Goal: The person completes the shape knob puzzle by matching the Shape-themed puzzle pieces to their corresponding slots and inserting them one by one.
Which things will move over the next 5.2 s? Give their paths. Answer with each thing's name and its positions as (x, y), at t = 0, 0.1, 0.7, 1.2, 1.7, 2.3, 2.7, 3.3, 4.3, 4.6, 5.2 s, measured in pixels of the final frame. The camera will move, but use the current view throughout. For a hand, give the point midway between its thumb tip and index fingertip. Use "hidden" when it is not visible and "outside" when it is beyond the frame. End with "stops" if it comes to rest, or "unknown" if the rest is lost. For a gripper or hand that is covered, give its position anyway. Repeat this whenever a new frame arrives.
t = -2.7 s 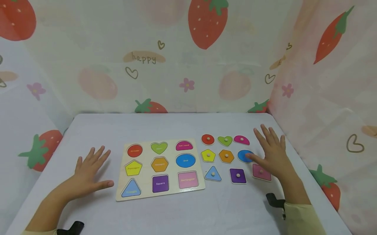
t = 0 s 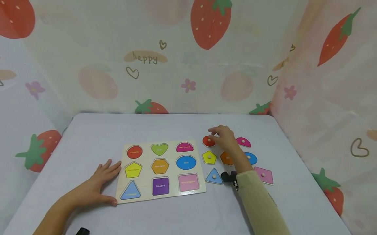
red circle puzzle piece: (209, 141) (209, 141) (208, 141) (209, 137) (196, 133) (171, 134) (157, 136) (140, 142) (134, 151) stops
right hand: (205, 133) (204, 134) (205, 138) (205, 135) (193, 132) (170, 132) (158, 134) (142, 139) (135, 147) stops

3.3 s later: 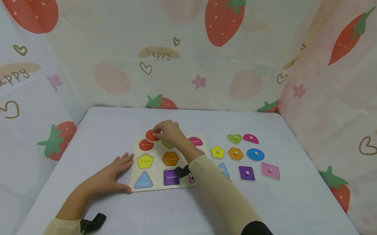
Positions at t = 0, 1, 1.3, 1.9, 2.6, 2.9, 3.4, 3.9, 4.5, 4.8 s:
red circle puzzle piece: (153, 136) (146, 144) stops
right hand: (153, 133) (147, 141) (146, 141) (147, 141) (165, 134) (174, 135) (186, 137) (202, 127) (223, 122) (228, 128)

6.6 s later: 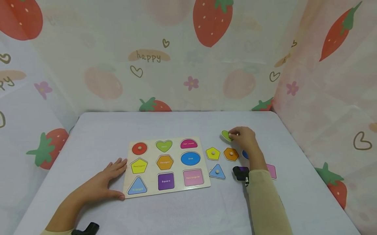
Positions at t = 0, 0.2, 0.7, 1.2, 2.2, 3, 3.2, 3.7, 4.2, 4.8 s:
green heart puzzle piece: (228, 136) (227, 133) (220, 128) (205, 129) (168, 137) (163, 146) stops
right hand: (224, 133) (223, 131) (217, 127) (203, 127) (169, 134) (163, 142) (163, 143) (163, 143) (163, 142) (170, 140)

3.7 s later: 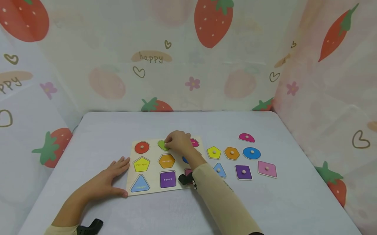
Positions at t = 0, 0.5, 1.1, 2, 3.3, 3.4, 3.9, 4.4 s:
magenta semicircle puzzle piece: (247, 137) (247, 137) (247, 137) (247, 137) (246, 137) (246, 137) (246, 136) (247, 128)
right hand: (165, 142) (165, 142) (171, 140) (207, 129) (240, 134) (241, 134) (241, 134) (241, 126)

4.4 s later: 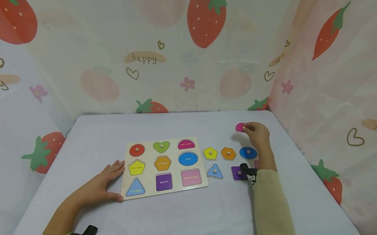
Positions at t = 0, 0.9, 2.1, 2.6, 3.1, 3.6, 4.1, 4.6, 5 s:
magenta semicircle puzzle piece: (243, 127) (206, 126) (185, 144) stops
right hand: (237, 126) (204, 125) (183, 140) (183, 141) (184, 141) (192, 140) (202, 143) (206, 148) (206, 150)

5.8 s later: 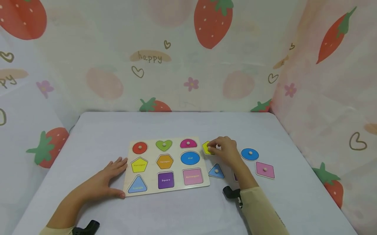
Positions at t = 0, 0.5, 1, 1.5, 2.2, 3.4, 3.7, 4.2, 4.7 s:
yellow pentagon puzzle piece: (209, 148) (189, 145) (158, 149) (138, 159) (139, 166) stops
right hand: (204, 145) (187, 142) (158, 147) (140, 154) (139, 160) (139, 161) (141, 161) (163, 152) (190, 146)

